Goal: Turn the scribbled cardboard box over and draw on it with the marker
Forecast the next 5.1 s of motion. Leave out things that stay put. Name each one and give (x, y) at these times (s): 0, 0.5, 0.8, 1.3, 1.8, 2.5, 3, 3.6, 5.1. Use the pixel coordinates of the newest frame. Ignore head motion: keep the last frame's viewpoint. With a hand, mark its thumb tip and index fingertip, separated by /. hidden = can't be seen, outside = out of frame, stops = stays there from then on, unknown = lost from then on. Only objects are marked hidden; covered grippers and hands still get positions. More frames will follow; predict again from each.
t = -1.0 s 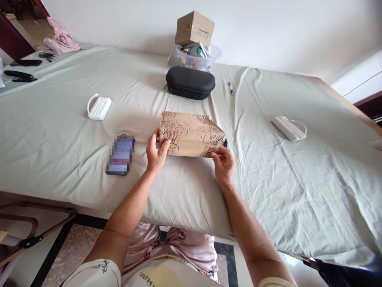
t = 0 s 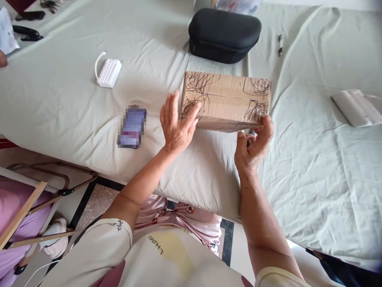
scribbled cardboard box: (227, 100) (228, 100) (223, 100) (210, 95) (221, 96) (227, 97) (225, 99) (221, 102) (224, 102)
left hand: (200, 119)/(197, 105) (215, 125)/(214, 105) (209, 124)/(214, 107) (225, 142)/(217, 118) (208, 134)/(219, 119) (198, 131)/(200, 119) (193, 121)/(198, 109) (201, 125)/(207, 120) (194, 126)/(194, 120)
right hand: (240, 134)/(261, 115) (224, 136)/(241, 115) (228, 139)/(238, 120) (222, 143)/(223, 126) (242, 132)/(238, 124) (223, 138)/(223, 142) (220, 135)/(218, 142) (212, 140)/(212, 127) (248, 132)/(243, 127)

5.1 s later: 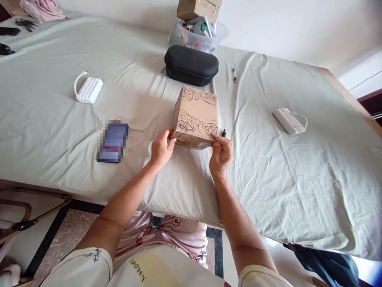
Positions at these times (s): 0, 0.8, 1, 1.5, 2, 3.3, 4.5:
scribbled cardboard box: (196, 117) (189, 114) (191, 114) (191, 113) (191, 115) (200, 124) (197, 118)
left hand: (173, 137)/(173, 133) (177, 139)/(185, 130) (181, 141)/(188, 130) (179, 140)/(188, 131) (184, 144)/(180, 126) (174, 138)/(179, 121) (167, 132)/(164, 122)
right hand: (216, 141)/(213, 137) (196, 148)/(195, 147) (203, 147)/(213, 132) (190, 147)/(194, 131) (196, 152)/(199, 137) (221, 144)/(228, 128) (205, 146)/(214, 132)

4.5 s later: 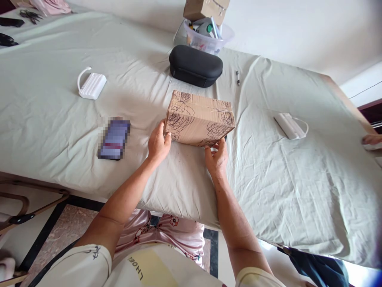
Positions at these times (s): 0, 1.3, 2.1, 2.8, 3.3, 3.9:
scribbled cardboard box: (200, 119) (196, 123) (193, 120) (198, 123) stops
left hand: (169, 132)/(166, 122) (174, 135)/(179, 129) (170, 135)/(166, 129) (167, 133)/(160, 118) (170, 133)/(172, 123) (183, 142)/(191, 133)
right hand: (206, 147)/(215, 133) (216, 145)/(211, 136) (207, 147)/(210, 145) (227, 147)/(236, 137) (228, 148)/(227, 140) (204, 148)/(202, 136)

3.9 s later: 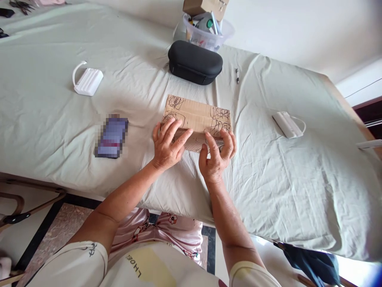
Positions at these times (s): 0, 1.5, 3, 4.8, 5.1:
left hand: (183, 140)/(191, 131) (166, 131)/(163, 127) (158, 123)/(163, 123) (169, 136)/(169, 120) (168, 135)/(168, 129)
right hand: (204, 147)/(202, 134) (205, 146)/(211, 137) (213, 139)/(216, 134) (214, 142)/(214, 138) (223, 143)/(226, 135)

